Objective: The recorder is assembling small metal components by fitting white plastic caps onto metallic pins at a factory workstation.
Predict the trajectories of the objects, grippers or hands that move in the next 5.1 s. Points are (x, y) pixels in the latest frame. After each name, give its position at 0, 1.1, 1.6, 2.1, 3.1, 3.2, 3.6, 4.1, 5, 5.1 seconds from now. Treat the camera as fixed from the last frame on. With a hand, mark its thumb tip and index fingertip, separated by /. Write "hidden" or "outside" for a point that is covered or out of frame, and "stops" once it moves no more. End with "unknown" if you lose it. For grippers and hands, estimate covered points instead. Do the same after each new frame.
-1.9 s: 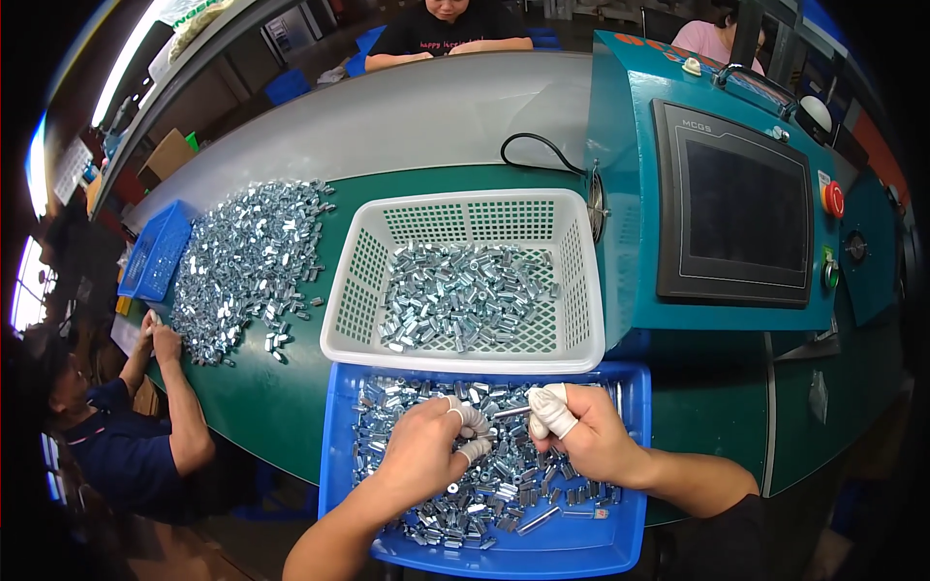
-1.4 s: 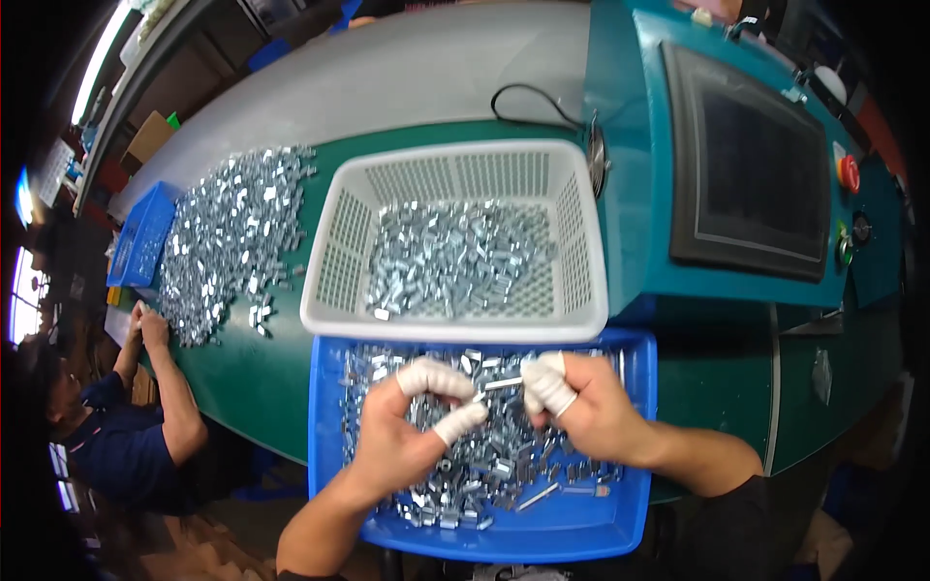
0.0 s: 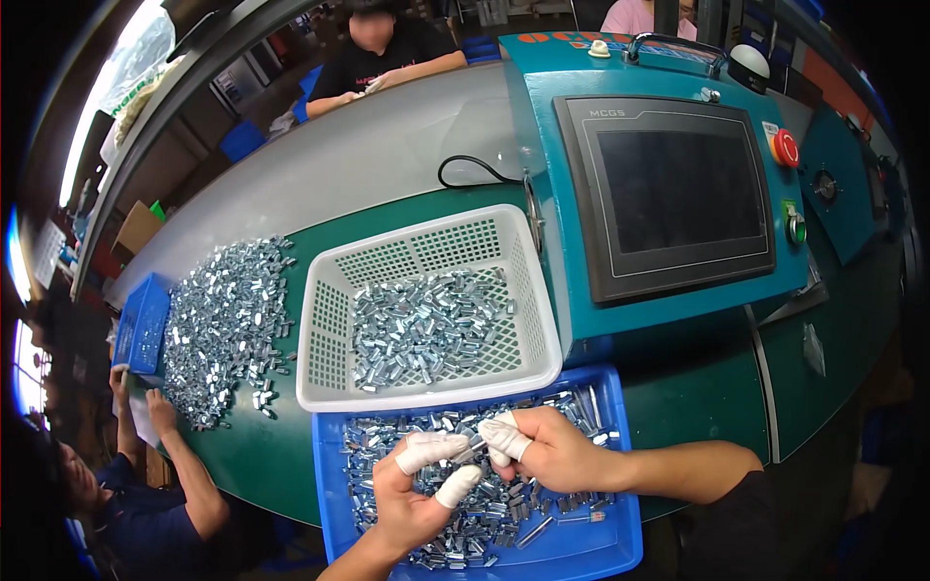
thin steel gauge rod: (478, 446) hidden (484, 425) (481, 426) (487, 453) (486, 446) (485, 443) (488, 437) (491, 426) (489, 427)
small silver hex standoff: hidden hidden hidden hidden hidden hidden (470, 449) (481, 464) hidden hidden
left hand: (470, 468)/(460, 448) (423, 432)/(406, 397) (459, 453)/(449, 447) (454, 463)/(448, 450) (477, 472)/(473, 457) (478, 468)/(467, 443) (472, 453)/(471, 444) (488, 467)/(478, 442) (478, 449)/(462, 428) (478, 451)/(463, 431)

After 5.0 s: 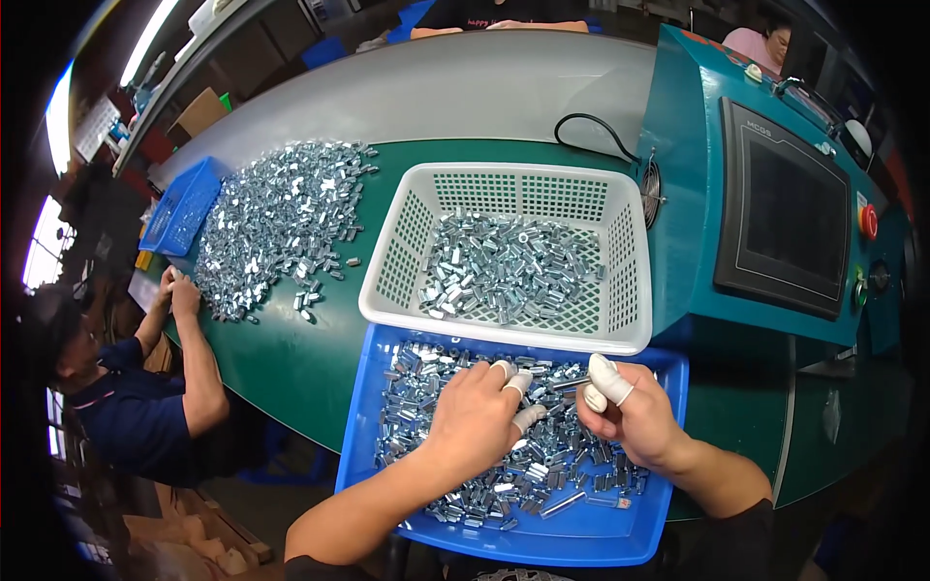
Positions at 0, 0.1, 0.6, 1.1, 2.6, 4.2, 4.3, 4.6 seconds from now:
thin steel gauge rod: (571, 383) (569, 384) (568, 386) (563, 393) hidden (558, 403) (558, 404) (573, 375)
left hand: (537, 406)/(528, 381) (534, 408)/(526, 384) (526, 398)/(520, 384) (528, 406)/(535, 382) (541, 416)/(522, 380) (524, 404)/(517, 390) (525, 405)/(519, 391) (529, 387)/(519, 376)
right hand: (597, 360)/(594, 411) (595, 359)/(592, 410) (594, 361)/(591, 412) (582, 379)/(581, 421) (573, 381)/(574, 425) (584, 388)/(578, 427) (584, 388)/(579, 427) (601, 358)/(593, 406)

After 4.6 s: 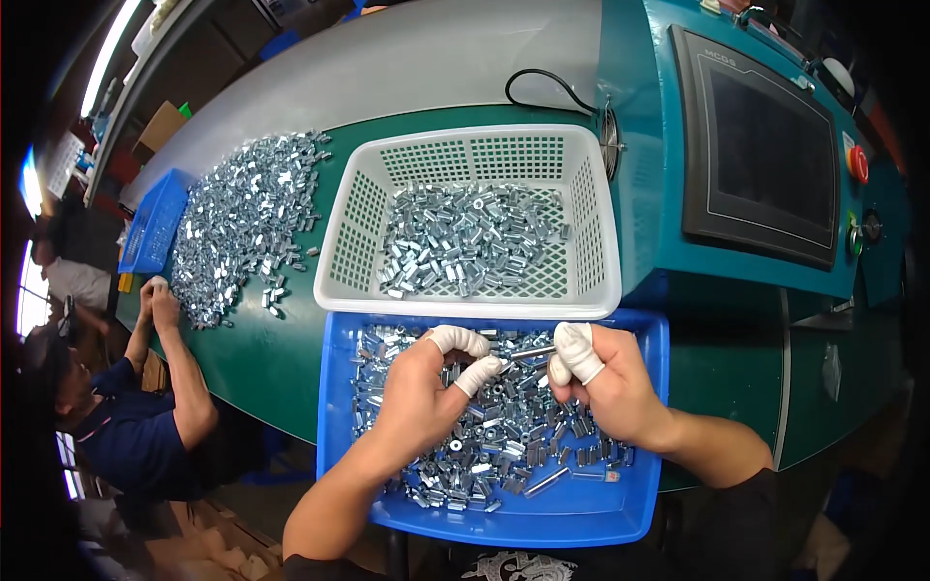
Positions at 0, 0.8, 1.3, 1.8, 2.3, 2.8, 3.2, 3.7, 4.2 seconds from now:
thin steel gauge rod: (533, 353) (545, 361) (550, 363) (540, 388) (541, 365) (542, 362) (542, 360) (527, 376) (523, 375)
small silver hex standoff: (503, 365) hidden hidden hidden (524, 374) (524, 389) hidden hidden hidden
left hand: (493, 367)/(482, 356) (524, 386)/(519, 373) (532, 392)/(521, 378) (532, 410)/(529, 387) (525, 394)/(513, 360) (522, 403)/(515, 370) (427, 323)/(418, 297) (494, 390)/(480, 367) (489, 387)/(473, 375)
right hand: (562, 333)/(559, 384) (561, 342)/(576, 383) (563, 340)/(578, 384) (550, 368)/(553, 411) (552, 336)/(543, 398) (547, 345)/(563, 409) (561, 327)/(567, 389) (553, 341)/(555, 398) (545, 345)/(550, 399)

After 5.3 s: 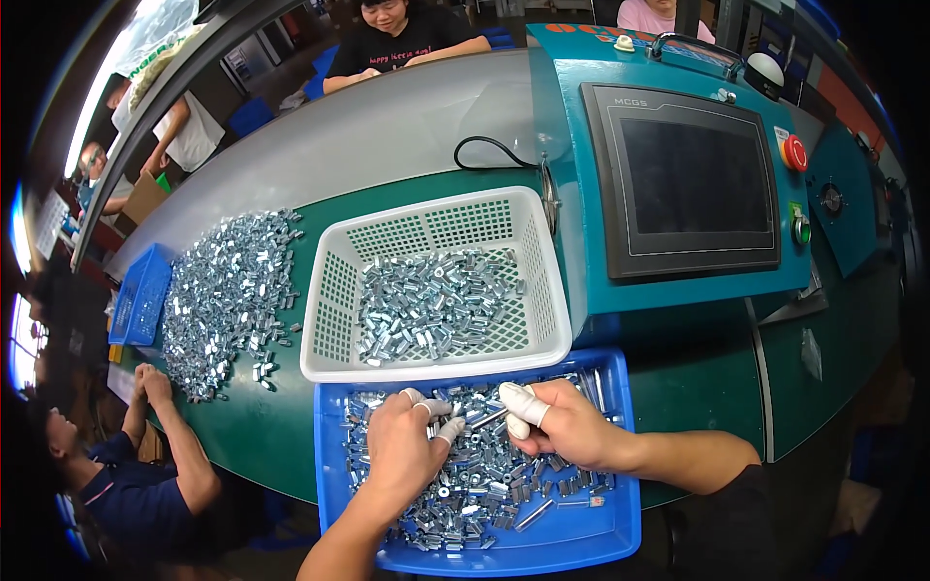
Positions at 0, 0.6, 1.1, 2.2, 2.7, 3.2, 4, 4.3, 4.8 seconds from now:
thin steel gauge rod: (490, 418) (499, 390) (492, 414) (497, 425) (502, 409) (510, 413) (508, 416) (512, 397) (509, 404)
small silver hex standoff: hidden (458, 410) (472, 422) (485, 431) (486, 416) (497, 422) hidden hidden hidden
left hand: (448, 425)/(443, 408) (465, 422)/(451, 390) (472, 434)/(465, 417) (485, 441)/(477, 429) (512, 442)/(469, 384) (502, 441)/(483, 423) (463, 365)/(454, 334) (500, 434)/(485, 415) (504, 429)/(488, 418)
right hand: (506, 390)/(523, 438) (522, 365)/(527, 414) (510, 391)/(516, 433) (504, 409)/(517, 445) (513, 385)/(522, 428) (511, 385)/(538, 443) (522, 385)/(539, 439) (536, 365)/(545, 430) (530, 369)/(539, 431)

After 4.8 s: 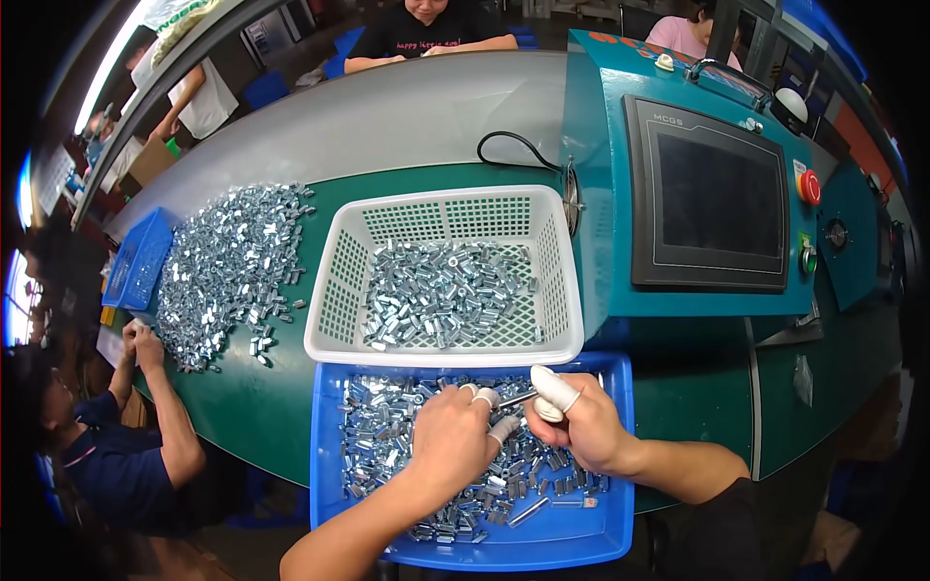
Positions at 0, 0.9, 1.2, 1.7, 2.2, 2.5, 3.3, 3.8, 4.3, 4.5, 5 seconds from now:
thin steel gauge rod: (517, 399) (507, 405) (507, 406) (511, 414) (506, 417) (501, 401) (507, 400) (517, 396) (527, 383) (514, 398) (506, 401)
left hand: (504, 425)/(490, 412) (479, 417)/(483, 396) (485, 420)/(488, 400) (500, 430)/(497, 413) (490, 423)/(490, 416) (432, 338)/(426, 327) (480, 422)/(470, 409) (478, 416)/(468, 400) (471, 430)/(474, 413) (463, 442)/(468, 430) (477, 417)/(481, 400)
right hand: (542, 367)/(545, 428) (522, 391)/(529, 431) (525, 397)/(531, 430) (520, 405)/(527, 443) (514, 406)/(524, 442) (528, 390)/(533, 427) (529, 392)/(528, 425) (548, 382)/(540, 424) (562, 364)/(549, 409) (537, 384)/(539, 425) (526, 394)/(528, 426)

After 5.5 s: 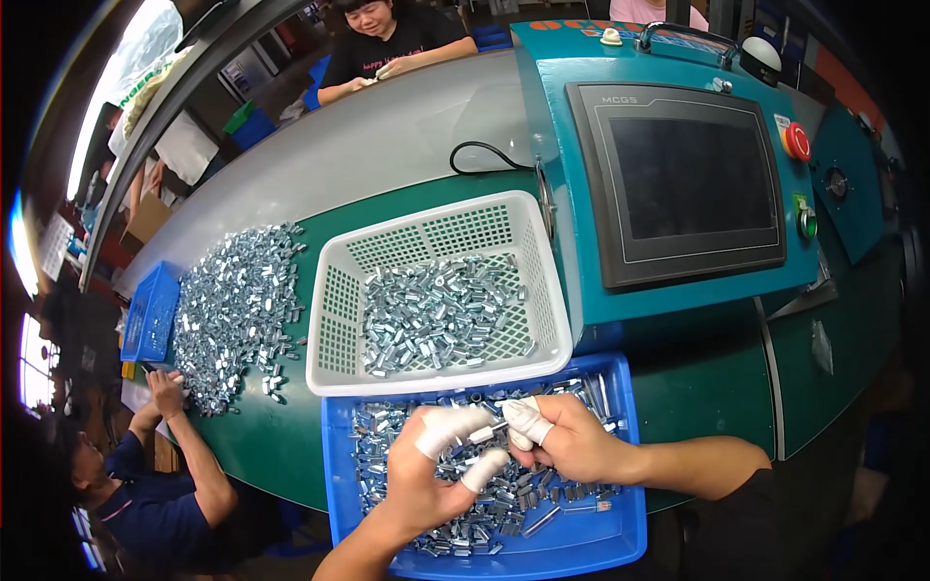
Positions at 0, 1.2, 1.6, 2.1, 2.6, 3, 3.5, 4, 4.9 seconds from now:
thin steel gauge rod: (500, 426) (503, 414) (494, 410) (506, 404) (507, 422) (507, 425) (518, 422) (507, 428) (510, 413)
small silver hex standoff: hidden hidden hidden (478, 411) hidden hidden hidden (497, 432) hidden
left hand: (499, 450)/(487, 421) (475, 446)/(465, 433) (464, 458)/(465, 448) (474, 431)/(475, 400) (487, 441)/(489, 427) (488, 442)/(487, 429) (492, 440)/(501, 430) (497, 439)/(493, 438) (501, 433)/(484, 408)
right hand: (506, 414)/(526, 453) (525, 400)/(534, 434) (518, 395)/(529, 433) (531, 386)/(537, 428) (519, 404)/(541, 446) (518, 409)/(540, 448) (521, 401)/(540, 448) (517, 414)/(534, 452) (534, 390)/(540, 435)

